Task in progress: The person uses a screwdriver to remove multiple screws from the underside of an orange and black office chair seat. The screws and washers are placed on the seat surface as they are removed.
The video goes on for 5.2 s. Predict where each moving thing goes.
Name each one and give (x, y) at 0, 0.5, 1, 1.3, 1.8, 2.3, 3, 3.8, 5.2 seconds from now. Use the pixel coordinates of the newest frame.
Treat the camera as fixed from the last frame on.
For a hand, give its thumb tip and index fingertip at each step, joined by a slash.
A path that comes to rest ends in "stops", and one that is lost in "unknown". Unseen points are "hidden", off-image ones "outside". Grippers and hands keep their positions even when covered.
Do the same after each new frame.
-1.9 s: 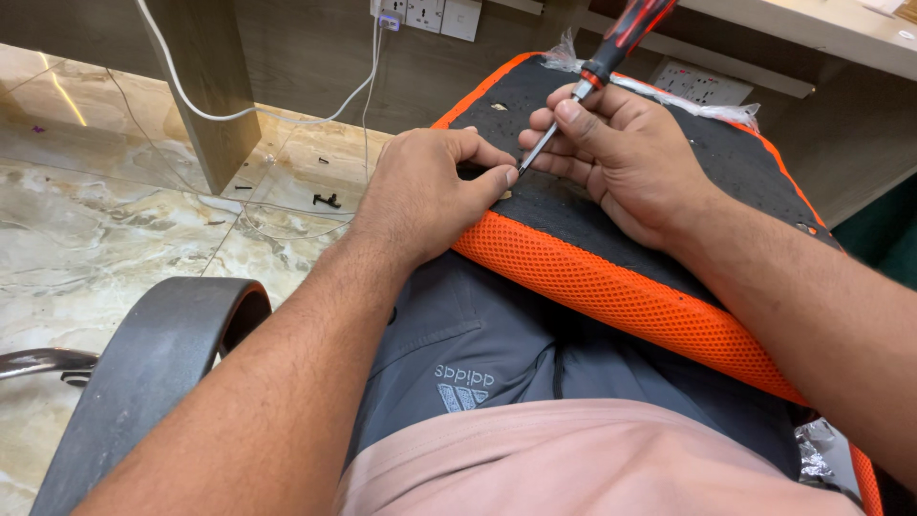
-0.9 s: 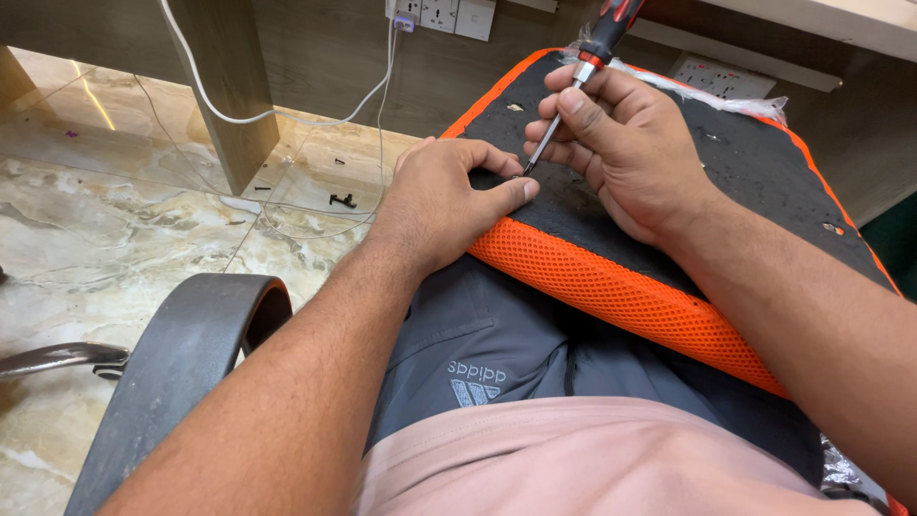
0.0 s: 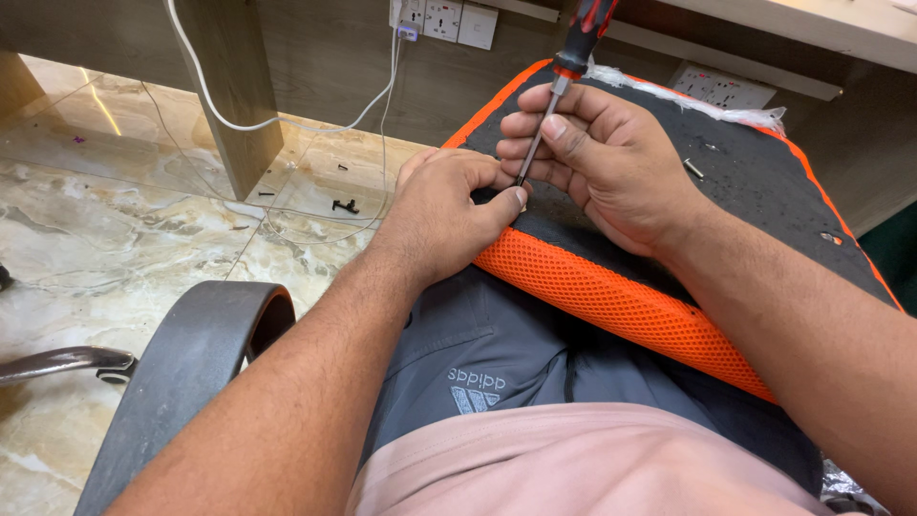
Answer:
black round-head screw: (517, 186) (513, 196) (514, 193) (514, 193) (511, 195) (511, 195) (514, 194) (506, 201) (499, 204)
left hand: (522, 196)/(512, 193) (522, 211)/(514, 182) (516, 209)/(510, 180) (514, 209)/(506, 188) (510, 212)/(504, 185) (513, 210)/(507, 187) (496, 153)/(501, 142) (480, 135)/(432, 143) (469, 144)/(439, 155)
right hand: (552, 116)/(526, 104) (537, 123)/(524, 102) (527, 128)/(525, 117) (543, 121)/(523, 108) (552, 126)/(525, 111) (548, 126)/(519, 105) (532, 130)/(536, 116) (551, 116)/(517, 109) (525, 140)/(514, 124)

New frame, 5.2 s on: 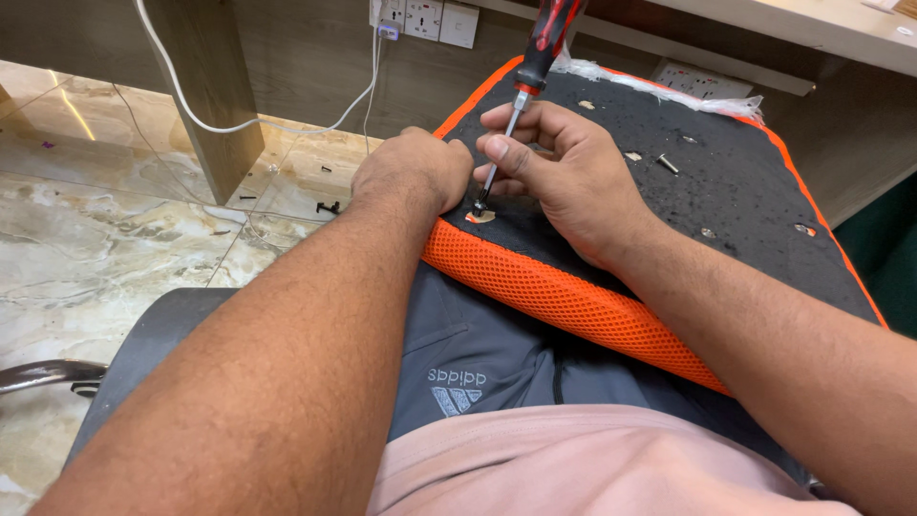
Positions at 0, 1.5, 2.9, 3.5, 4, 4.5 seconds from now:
red and black screwdriver: (532, 76) (526, 82) (539, 87) (530, 86) (524, 88) (537, 93)
right hand: (500, 145)/(490, 129) (503, 142)/(491, 141) (509, 139)/(499, 141) (519, 141)/(483, 141) (506, 142)/(485, 147) (506, 142)/(488, 141)

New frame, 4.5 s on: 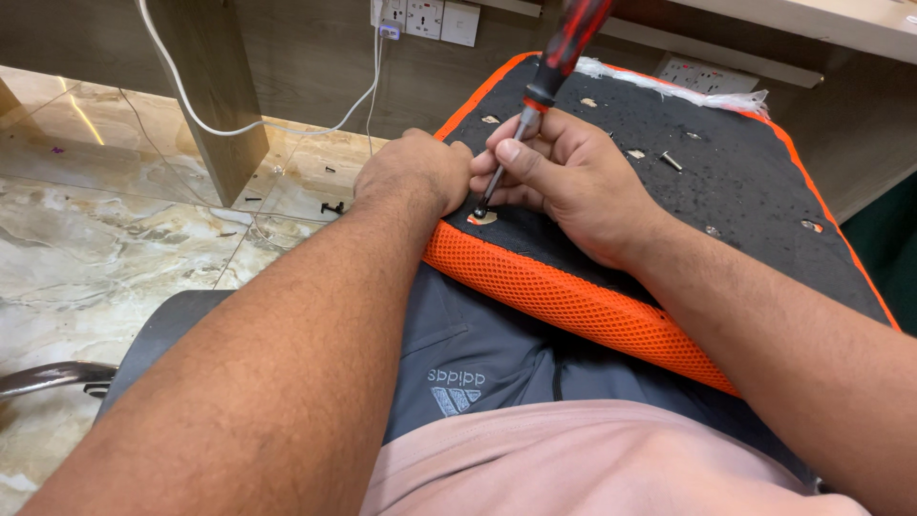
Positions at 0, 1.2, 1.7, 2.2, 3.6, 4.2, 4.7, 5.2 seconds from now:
red and black screwdriver: (540, 92) (540, 91) (527, 89) (455, 98) (644, 94) (692, 123) (645, 120) (619, 107)
orange and black chair seat: (638, 212) (645, 221) (625, 230) (565, 228) (525, 240) (510, 241) stops
black round-head screw: (479, 214) (488, 212) (474, 222) (423, 232) hidden hidden hidden (419, 358)
silver screw: (671, 161) (671, 161) (671, 161) (671, 161) (671, 161) (671, 161) (671, 161) (550, 188)
long black bolt: (604, 132) (604, 132) (604, 132) (604, 132) (604, 132) hidden hidden (487, 165)
left hand: (452, 149)/(422, 164) (463, 148)/(419, 147) (449, 151)/(399, 131) (384, 161)/(336, 142) (505, 168)/(487, 137) (574, 197)/(574, 179) (511, 195)/(502, 168) (484, 158)/(490, 132)
right hand: (509, 141)/(491, 140) (512, 150)/(493, 152) (497, 150)/(479, 157) (428, 159)/(419, 161) (612, 122)/(607, 121) (658, 142)/(654, 142) (615, 140)/(610, 142) (593, 128)/(587, 127)

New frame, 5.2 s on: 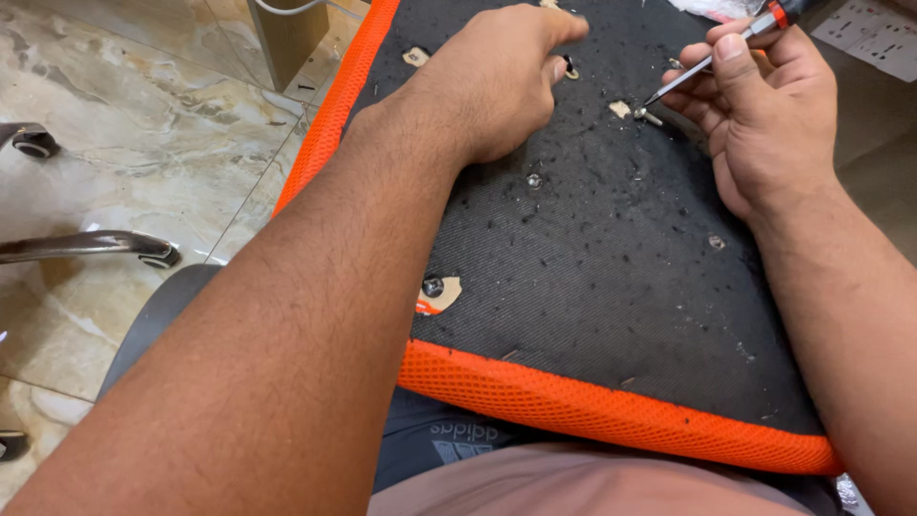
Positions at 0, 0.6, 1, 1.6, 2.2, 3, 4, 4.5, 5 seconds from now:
red and black screwdriver: (782, 13) (797, 8) (904, 12) (868, 40) outside outside outside outside outside
silver screw: (649, 116) (635, 111) (721, 77) (719, 127) (745, 74) outside hidden hidden hidden
left hand: (565, 58)/(583, 22) (569, 131)/(564, 127) (579, 101)/(574, 87) (696, 135)/(681, 120) (739, 76)/(715, 52) (752, 76)/(741, 71) (748, 48)/(746, 43) (755, 50)/(745, 49) (739, 60)/(737, 46)
right hand: (730, 40)/(722, 37) (747, 26)/(738, 22) (845, 14)/(830, 16) (828, 42)/(804, 54) (872, 62)/(853, 68) (894, 68)/(875, 77) outside/(894, 60) (876, 81)/(851, 85) (856, 12)/(842, 17)

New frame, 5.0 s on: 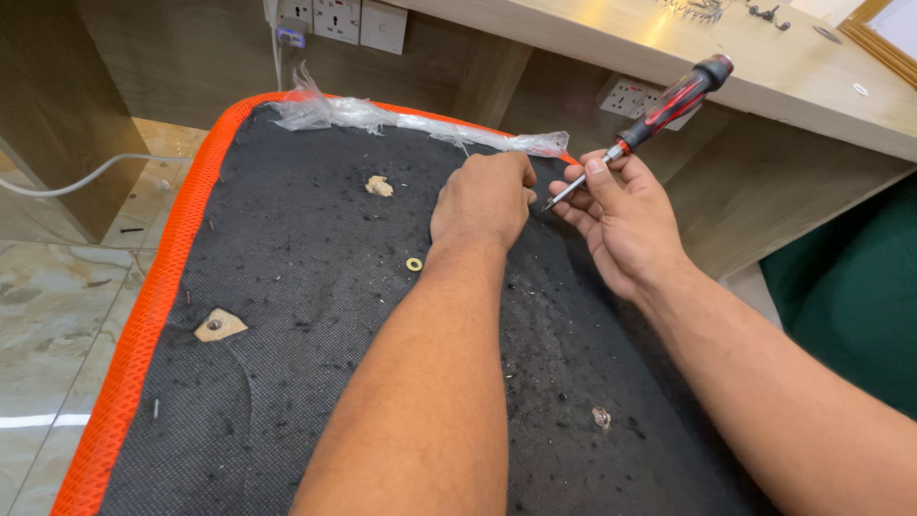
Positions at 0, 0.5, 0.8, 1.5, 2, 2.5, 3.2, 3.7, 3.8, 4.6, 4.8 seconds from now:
red and black screwdriver: (639, 133) (626, 136) (620, 140) (621, 137) (626, 137) (628, 138) (573, 138) (570, 134) (569, 133) stops
left hand: (528, 198)/(525, 183) (513, 208)/(528, 189) (521, 207)/(532, 190) (531, 202)/(528, 204) (515, 208)/(514, 199) (524, 208)/(522, 200) (515, 216)/(493, 204) (515, 215)/(497, 206) (517, 216)/(496, 206) (521, 218)/(499, 212) (523, 211)/(512, 208)
right hand: (595, 158)/(588, 160) (584, 161)/(578, 160) (581, 166)/(574, 161) (583, 162)/(574, 158) (586, 162)/(578, 157) (587, 161)/(579, 158) (540, 170)/(535, 166) (540, 169)/(531, 167) (539, 169)/(529, 170) (534, 173)/(534, 178) (533, 172)/(529, 178)

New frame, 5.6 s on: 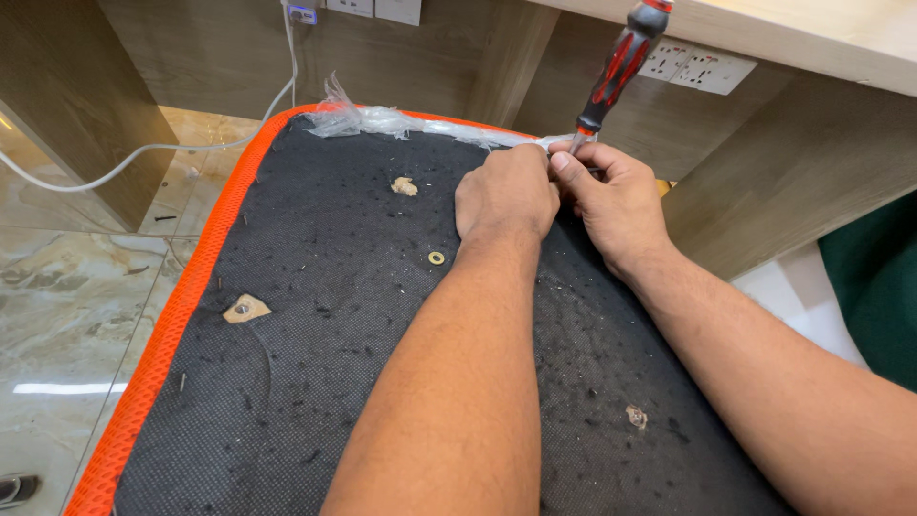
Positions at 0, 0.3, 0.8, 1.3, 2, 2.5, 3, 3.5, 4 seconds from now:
red and black screwdriver: (596, 110) (613, 112) (648, 133) (677, 177) (630, 315) (632, 251) (692, 250) (684, 201) (562, 219)
orange and black chair seat: (431, 348) (431, 348) (431, 348) (484, 373) (502, 426) (517, 429) (554, 411) (566, 434) (592, 441)
left hand: (553, 179)/(537, 184) (558, 200)/(547, 193) (562, 244)/(554, 229) (393, 219)/(361, 181) (339, 211)/(264, 177) (352, 252)/(237, 225) (358, 193)/(246, 185) (337, 253)/(243, 268) (358, 250)/(251, 187)
right hand: (560, 160)/(552, 160) (570, 154)/(562, 153) (608, 173)/(602, 179) (678, 208)/(660, 220) (663, 364)/(646, 387) (662, 291)/(655, 291) (717, 285)/(706, 279) (705, 234)/(699, 236) (590, 247)/(592, 233)

